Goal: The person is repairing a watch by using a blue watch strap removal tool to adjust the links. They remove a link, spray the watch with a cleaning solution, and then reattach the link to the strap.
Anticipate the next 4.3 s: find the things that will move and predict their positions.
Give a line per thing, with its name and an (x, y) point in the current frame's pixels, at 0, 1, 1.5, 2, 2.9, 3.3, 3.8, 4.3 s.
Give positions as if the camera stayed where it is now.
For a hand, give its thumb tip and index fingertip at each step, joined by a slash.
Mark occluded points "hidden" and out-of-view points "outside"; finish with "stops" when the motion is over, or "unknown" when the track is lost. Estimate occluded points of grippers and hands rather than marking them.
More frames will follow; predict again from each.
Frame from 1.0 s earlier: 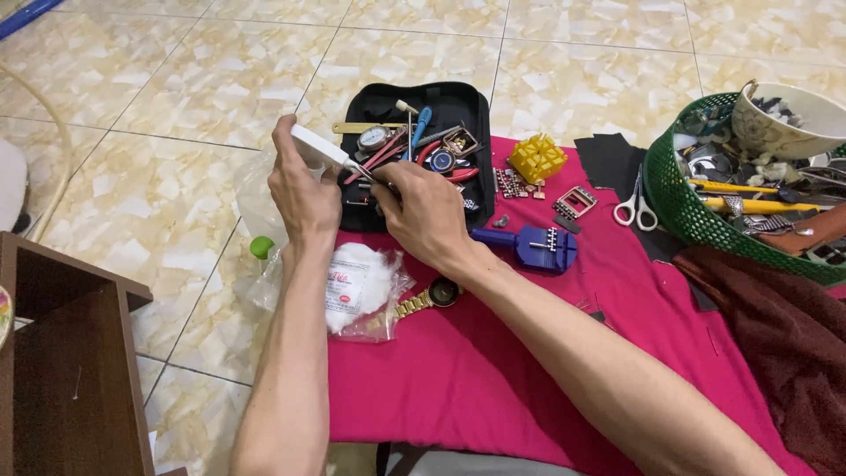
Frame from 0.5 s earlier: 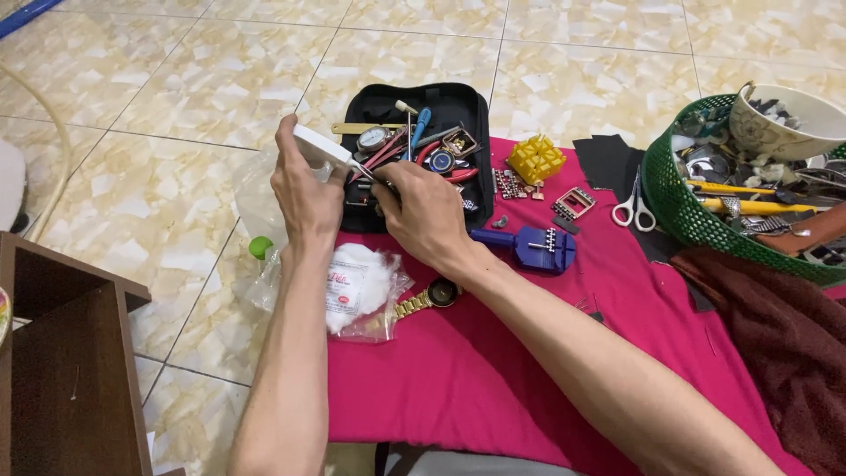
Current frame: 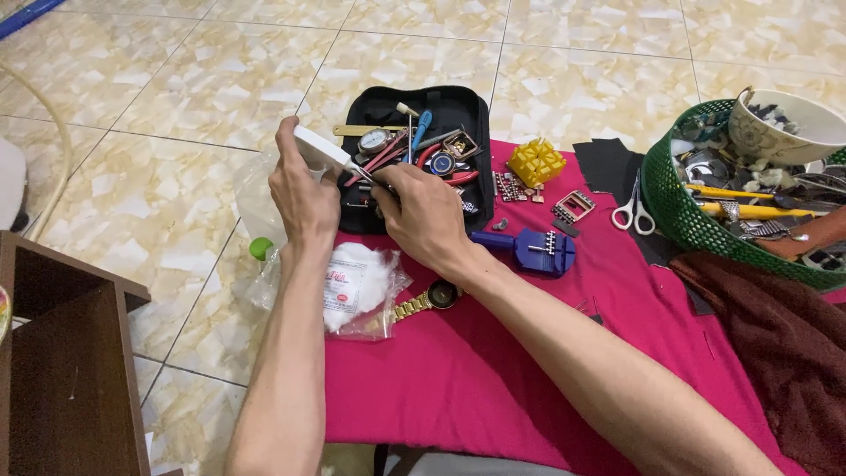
clear spray bottle with white trigger: (271, 193) (270, 194) (268, 204) (274, 190) (302, 186) stops
metal tweezers with cotton tip: (373, 181) (370, 179) (391, 183) (459, 192) (592, 240) (582, 242) (577, 237) (567, 216)
left hand: (335, 172)/(296, 120) (335, 171)/(295, 120) (326, 172)/(271, 137) (324, 166)/(275, 123) (520, 209)/(527, 208) (545, 269)/(527, 233) (564, 254)/(521, 227) (564, 260)/(525, 231)
right hand: (378, 190)/(374, 182) (375, 190)/(370, 180) (400, 189)/(395, 181) (467, 200)/(461, 191) (600, 247)/(595, 237) (591, 250)/(587, 242) (590, 247)/(581, 238) (569, 225)/(566, 222)

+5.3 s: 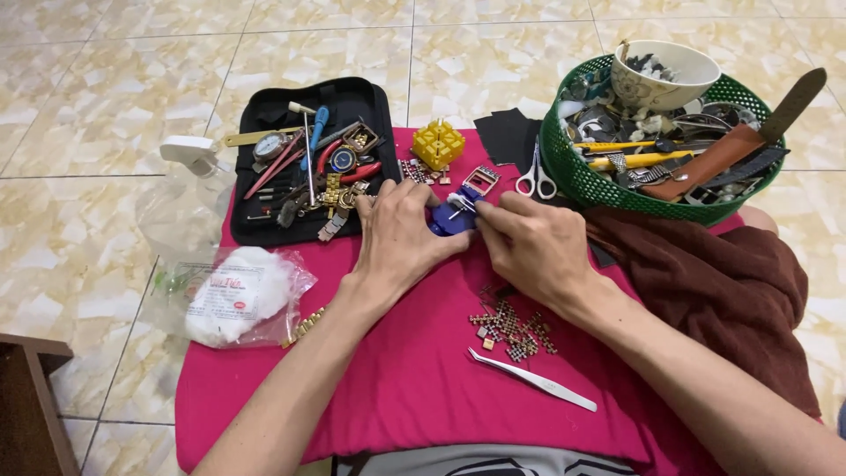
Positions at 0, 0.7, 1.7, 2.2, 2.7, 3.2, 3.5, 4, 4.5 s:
metal tweezers with cotton tip: (476, 210) (471, 197) (490, 165) (480, 140) (477, 147) (485, 152) stops
blue watch link removal tool: (451, 216) (453, 216) (448, 215) (459, 216) (457, 217) (451, 219) (450, 211) (444, 230) (455, 232)
small dark grey strip: (474, 205) (474, 205) (474, 205) (474, 205) (474, 205) (474, 205) (474, 205) (474, 205) (494, 203)
left hand: (478, 237)/(435, 210) (476, 238)/(438, 209) (456, 248)/(445, 201) (464, 246)/(457, 202) (459, 248)/(455, 202) (449, 249)/(449, 198) (451, 240)/(449, 191) (438, 255)/(448, 209) (435, 251)/(466, 211)
right hand: (481, 220)/(481, 216) (472, 206)/(470, 203) (496, 172)/(490, 156) (483, 145)/(483, 135) (478, 157)/(478, 129) (496, 197)/(472, 191) (497, 208)/(474, 194) (491, 215)/(485, 209) (491, 202)/(498, 205)

